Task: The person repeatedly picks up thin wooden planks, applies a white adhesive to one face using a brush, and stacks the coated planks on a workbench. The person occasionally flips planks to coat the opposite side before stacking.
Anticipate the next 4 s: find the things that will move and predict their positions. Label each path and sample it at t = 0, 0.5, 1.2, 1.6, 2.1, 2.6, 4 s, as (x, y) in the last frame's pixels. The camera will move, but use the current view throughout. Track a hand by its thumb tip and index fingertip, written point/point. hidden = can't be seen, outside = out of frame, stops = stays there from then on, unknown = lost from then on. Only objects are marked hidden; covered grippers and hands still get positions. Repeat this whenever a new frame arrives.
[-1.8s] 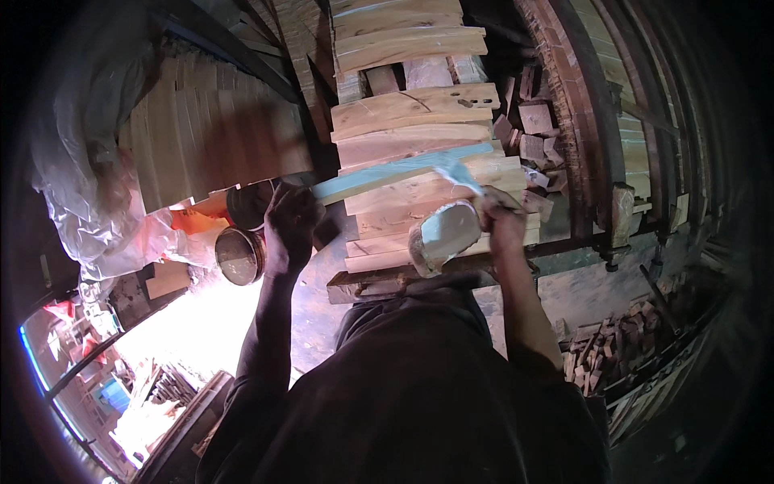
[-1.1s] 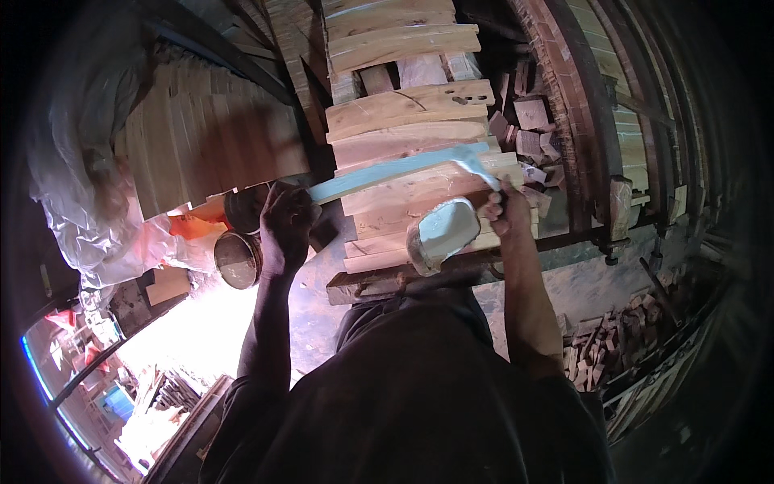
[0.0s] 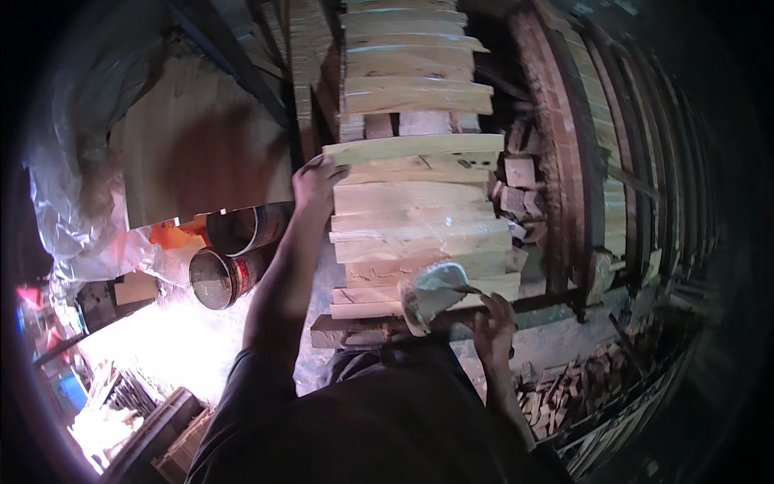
narrow wooden plank: (414, 146) (417, 124) (426, 120) stops
wooden plank with dark knots: (414, 168) (414, 168) (414, 168) (414, 168) (414, 168) (418, 160) (417, 191)
left hand: (329, 158)/(336, 156) (350, 135)/(343, 137) (420, 137)/(421, 116) (427, 131)/(435, 108) (429, 127)/(431, 106) (418, 159)/(406, 152) (371, 215)/(373, 196)
right hand: (482, 316)/(484, 299) (493, 322)/(498, 312) (497, 320)/(497, 313) (495, 326)/(496, 317) (493, 325)/(495, 317) (493, 326)/(494, 316) (493, 318)/(495, 306)

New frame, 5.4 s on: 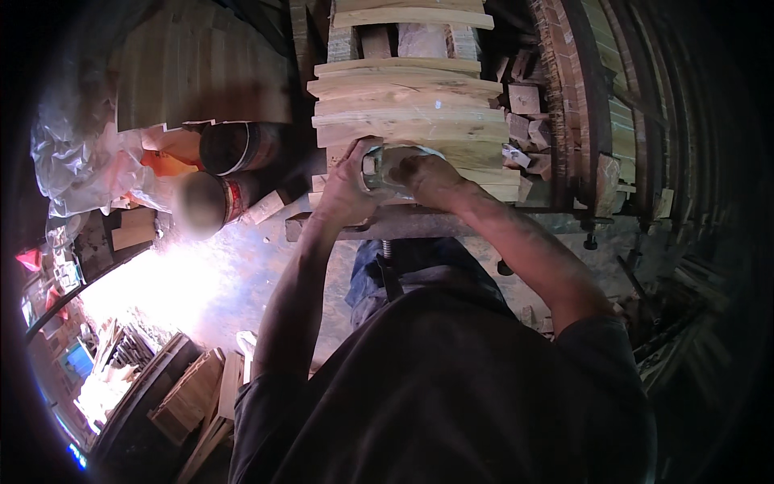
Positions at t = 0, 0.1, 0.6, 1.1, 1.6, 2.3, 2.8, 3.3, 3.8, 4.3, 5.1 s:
wooden plank with dark knots: (405, 85) (405, 85) (405, 85) (405, 85) (405, 85) (401, 80) (392, 103) (394, 101) (392, 102) (401, 99) (401, 99)
glue brush: (409, 167) (410, 168) (415, 173) (426, 176) (444, 174) (461, 156) (364, 86) (411, 82) (474, 84) (515, 92) (338, 105)
left hand: (390, 192)/(380, 142) (389, 191)/(380, 142) (392, 189)/(380, 144) (394, 188)/(382, 146) (373, 195)/(355, 139) (331, 105)/(324, 87) (330, 117)/(323, 100) (323, 123)/(316, 109) (312, 128)/(307, 114) (303, 124)/(304, 109) (318, 127)/(312, 115)
right hand: (405, 182)/(397, 175) (411, 182)/(404, 177) (420, 183)/(415, 179) (435, 176)/(433, 171) (461, 177)/(455, 178) (487, 155)/(483, 159) (392, 76)/(393, 78) (436, 77)/(436, 78) (492, 85)/(491, 85) (527, 101)/(529, 96) (360, 114)/(359, 103)

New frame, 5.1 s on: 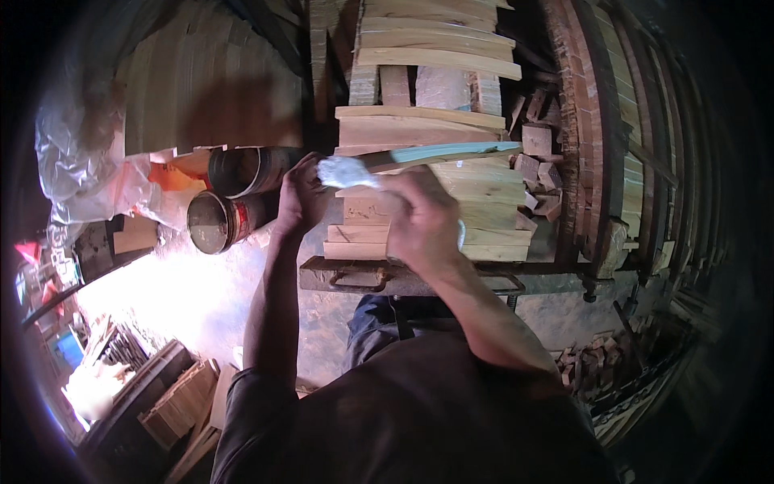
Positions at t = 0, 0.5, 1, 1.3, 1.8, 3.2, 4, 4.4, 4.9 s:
wooden plank with dark knots: (423, 155) (427, 153) (420, 152) (425, 145) (420, 140) (439, 78) stops
glue brush: (369, 180) (379, 173) (527, 156) (544, 160) (499, 166) (519, 207) (530, 223) stops
bunch of wooden planks: (426, 136) (426, 136) (426, 136) (426, 136) (426, 136) (426, 136) (426, 136) (426, 136) (438, 114)
left hand: (339, 182)/(334, 169) (339, 179)/(331, 170) (331, 172)/(328, 158) (333, 166)/(330, 154) (337, 163)/(335, 151) (369, 78)/(371, 83) (435, 99)/(443, 90) (429, 118)/(427, 112) (426, 115)/(425, 111)
right hand: (391, 190)/(391, 182) (414, 185)/(411, 175) (541, 171)/(544, 168) (554, 175)/(555, 171) (514, 171)/(516, 175) (535, 222)/(535, 225) (544, 238)/(540, 245) stops

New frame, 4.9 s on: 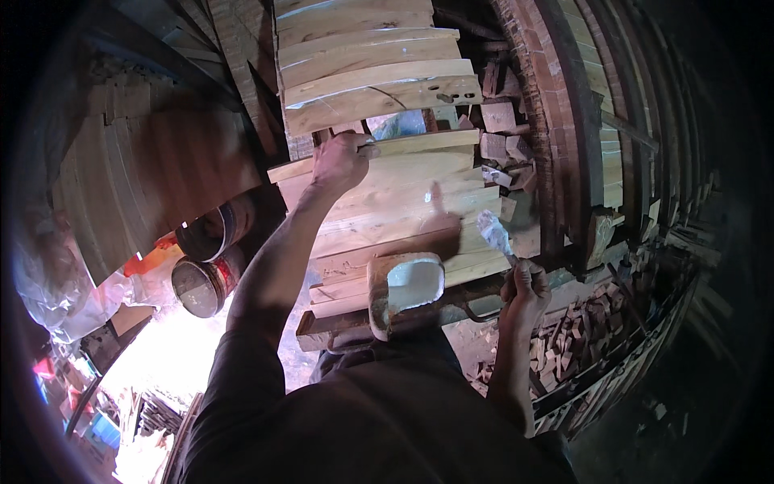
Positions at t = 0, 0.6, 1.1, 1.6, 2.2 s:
glue brush: (505, 248) (518, 274) (518, 297) (493, 308) (392, 267)
bunch of wooden planks: (387, 175) (397, 183) (400, 196) (393, 217) (393, 217)
left hand: (375, 150)/(373, 144) (384, 201)/(385, 183) (309, 241)/(303, 209) (377, 327)/(349, 280) (394, 321)/(387, 288)
right hand: (522, 264)/(519, 266) (536, 292)/(528, 296) (531, 310)/(527, 310) (501, 315)/(503, 312) (400, 285)/(396, 277)

